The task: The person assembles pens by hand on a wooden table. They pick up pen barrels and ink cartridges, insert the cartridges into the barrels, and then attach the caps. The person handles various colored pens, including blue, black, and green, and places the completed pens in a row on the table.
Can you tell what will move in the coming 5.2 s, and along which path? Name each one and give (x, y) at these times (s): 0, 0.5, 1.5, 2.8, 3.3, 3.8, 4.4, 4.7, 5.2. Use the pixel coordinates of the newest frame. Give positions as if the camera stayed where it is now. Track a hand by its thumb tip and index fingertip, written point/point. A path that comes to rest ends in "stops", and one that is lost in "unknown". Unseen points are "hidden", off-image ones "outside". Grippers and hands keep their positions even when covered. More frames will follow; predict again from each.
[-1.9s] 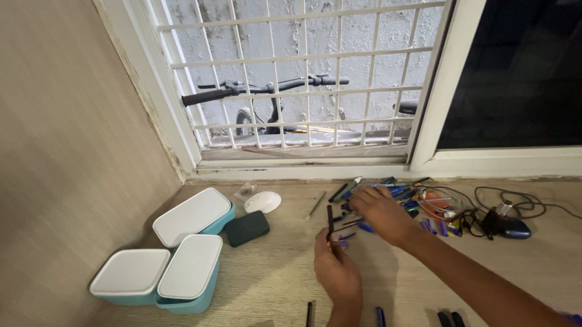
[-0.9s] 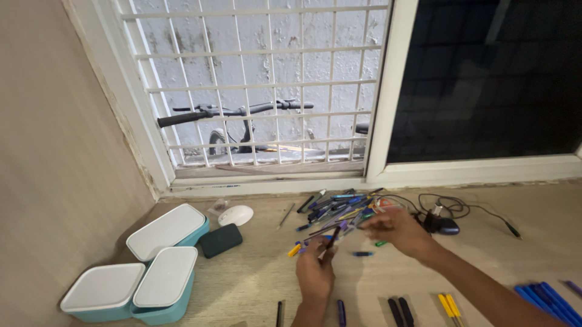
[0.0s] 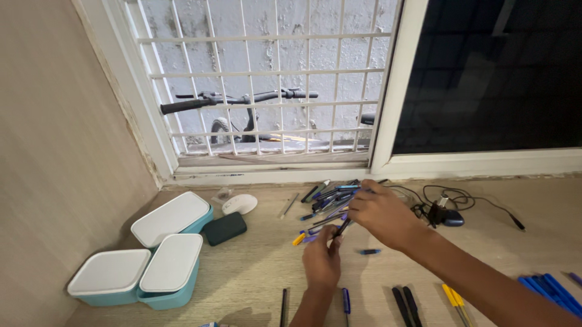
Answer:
black pen barrel: (338, 233) (332, 222) (343, 235) (348, 251) (349, 250) stops
thin ink refill: (349, 219) (335, 203) (347, 214) (362, 234) (363, 232) (365, 235) (365, 233) (365, 235) hidden
dark blue pen tip section: (369, 252) (369, 252) (373, 256) (404, 228) (377, 220) (374, 231) (376, 228) (375, 233) (370, 238)
left hand: (339, 237)/(336, 231) (332, 232)/(329, 228) (341, 250)/(339, 245) (348, 261)/(343, 256) (349, 261)/(344, 256) (349, 262)/(344, 256) (348, 263)/(344, 259) (350, 262)/(344, 256) (349, 261)/(346, 254)
right hand: (362, 217)/(355, 217) (378, 250)/(373, 241) (376, 256)/(367, 249) (396, 230)/(390, 222) (388, 225)/(379, 215) (376, 228)/(373, 221) (384, 224)/(377, 216) (382, 226)/(374, 219) (372, 237)/(365, 223)

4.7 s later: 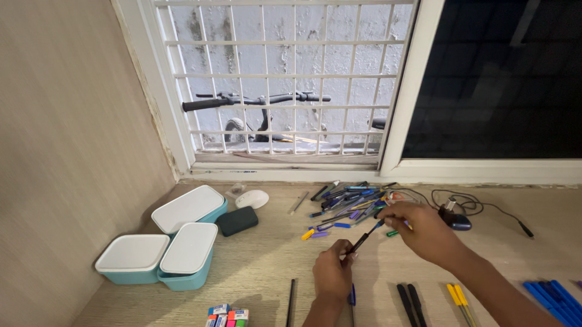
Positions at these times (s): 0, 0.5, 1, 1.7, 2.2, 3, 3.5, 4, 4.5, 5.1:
black pen barrel: (357, 244) (359, 244) (361, 244) (364, 240) (362, 239) (360, 240) (360, 237) (366, 236) (367, 233) (336, 228)
dark blue pen tip section: (380, 223) (375, 228) (374, 232) (380, 227) (377, 227) (377, 227) (377, 231) (383, 229) (379, 223) (343, 210)
left hand: (355, 255)/(350, 249) (355, 255)/(351, 248) (356, 253)/(354, 248) (356, 250)/(354, 247) (354, 250)/(353, 245) (354, 247)/(353, 244) (347, 243)/(348, 239) (349, 247)/(354, 240) (352, 251)/(355, 240) (332, 243)/(330, 233)
right hand: (387, 221)/(380, 214) (377, 231)/(371, 218) (370, 225)/(387, 234) (380, 226)/(379, 221) (378, 224)/(386, 229) (375, 230)/(379, 225) (379, 232)/(386, 233) (384, 225)/(390, 227) (375, 218)/(388, 226) (398, 216)/(391, 211)

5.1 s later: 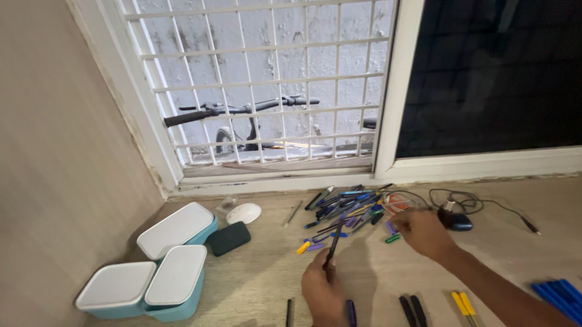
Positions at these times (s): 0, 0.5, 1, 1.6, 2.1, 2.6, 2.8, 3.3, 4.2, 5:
black pen barrel: (334, 243) (335, 244) (335, 243) (346, 241) (349, 244) (352, 243) (350, 244) (350, 245) (412, 256) (416, 324)
dark blue pen tip section: (341, 223) (346, 226) (345, 227) (359, 228) (363, 232) hidden hidden hidden hidden hidden
black pen cap: hidden (376, 220) (373, 220) (380, 207) (378, 222) (373, 227) (368, 229) (367, 236) (440, 238) (403, 286)
left hand: (330, 260)/(328, 249) (330, 257)/(327, 247) (330, 259)/(326, 248) (330, 255)/(329, 248) (332, 257)/(333, 251) (333, 258)/(334, 251) (333, 260)/(335, 252) (330, 256)/(335, 255) (350, 262)/(341, 245) outside
right hand: (400, 225)/(392, 219) (386, 223)/(380, 218) (383, 225)/(373, 217) (387, 209)/(379, 206) (382, 225)/(375, 215) (375, 230)/(369, 219) (367, 234)/(360, 219) (363, 231)/(369, 237) (430, 247)/(429, 239) (405, 301)/(402, 280)

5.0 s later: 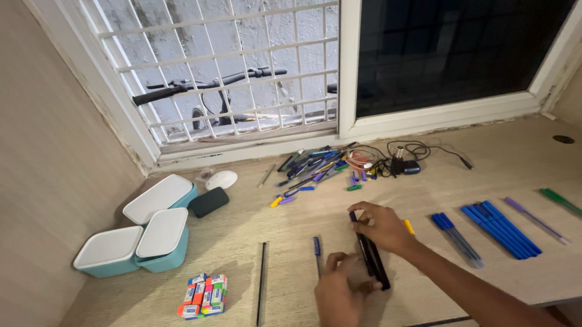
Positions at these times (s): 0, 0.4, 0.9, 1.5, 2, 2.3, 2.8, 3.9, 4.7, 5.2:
black pen barrel: (363, 243) (368, 254) (372, 261) (373, 259) (364, 252) (363, 250) (359, 245) hidden hidden hidden
black pen cap: (353, 217) (352, 226) (356, 233) (358, 232) (353, 233) (355, 234) (353, 233) hidden hidden hidden
translucent green pen: hidden hidden hidden hidden hidden hidden hidden (322, 175) (309, 176) (299, 176)
left hand: (378, 288)/(358, 258) (388, 291)/(371, 264) (391, 290)/(376, 275) (385, 287)/(370, 275) (388, 291)/(364, 265) (392, 283)/(363, 270) (366, 261)/(362, 260) (301, 199)/(302, 193) (299, 197)/(300, 189) (306, 191)/(298, 177)
right hand: (354, 227)/(352, 212) (351, 232)/(350, 218) (353, 240)/(349, 227) (354, 236)/(352, 227) (357, 233)/(350, 226) (358, 232)/(353, 226) (358, 228)/(354, 220) (334, 175)/(331, 172) (322, 181)/(314, 175) (309, 188)/(303, 183)

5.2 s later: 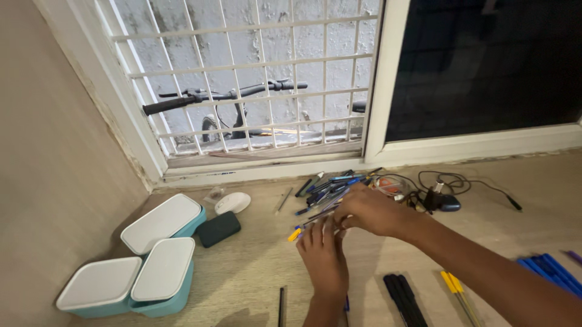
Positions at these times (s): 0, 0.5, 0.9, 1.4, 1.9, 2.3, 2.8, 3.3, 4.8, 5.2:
translucent green pen: (333, 214) (349, 223) (340, 227) (345, 230) (354, 249) (352, 253) (354, 252) (355, 250) (398, 265) (461, 248)
green pen cap: (386, 224) (386, 224) (386, 224) (381, 215) (383, 238) (381, 242) (379, 242) (376, 237) (399, 226) (447, 223)
left hand: (339, 232)/(331, 215) (335, 252)/(338, 244) (331, 246)/(332, 239) (325, 253)/(330, 235) (332, 277)/(339, 251) (330, 278)/(338, 256) (333, 275)/(341, 255) (334, 267)/(336, 263) (353, 266)/(351, 247) (458, 229)/(455, 211)
right hand: (344, 231)/(337, 223) (370, 211)/(370, 206) (393, 223)/(386, 216) (392, 220)/(388, 211) (390, 240)/(382, 236) (386, 246)/(377, 241) (378, 249)/(373, 238) (368, 238)/(366, 241) (402, 265)/(388, 252) (475, 281)/(461, 262)

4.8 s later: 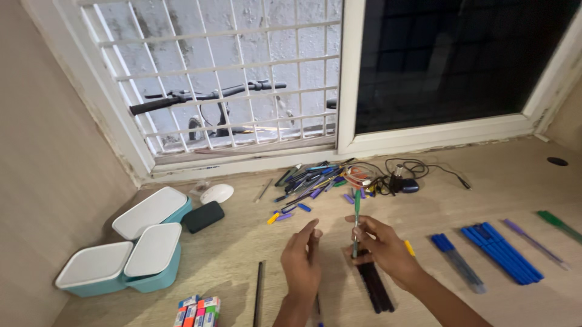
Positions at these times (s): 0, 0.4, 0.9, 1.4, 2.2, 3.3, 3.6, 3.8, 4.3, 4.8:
translucent green pen: (356, 232) (405, 214) (553, 212) outside (580, 235) outside outside outside hidden hidden
green pen cap: (357, 201) (397, 196) (535, 193) (568, 220) (559, 218) (555, 217) (555, 217) (555, 217) (555, 217) hidden
left hand: (317, 233)/(315, 218) (397, 196)/(395, 182) (533, 184)/(532, 177) (555, 211)/(551, 211) (534, 203)/(537, 207) (502, 187)/(505, 188) (456, 182)/(461, 183) (408, 183)/(410, 187) (311, 208)/(312, 202) (290, 215)/(293, 207)
right hand: (358, 231)/(348, 222) (416, 240)/(406, 226) (570, 238)/(571, 230) outside outside outside (546, 211)/(557, 213) (491, 206)/(498, 208) (397, 208)/(395, 208) (357, 211)/(354, 206)

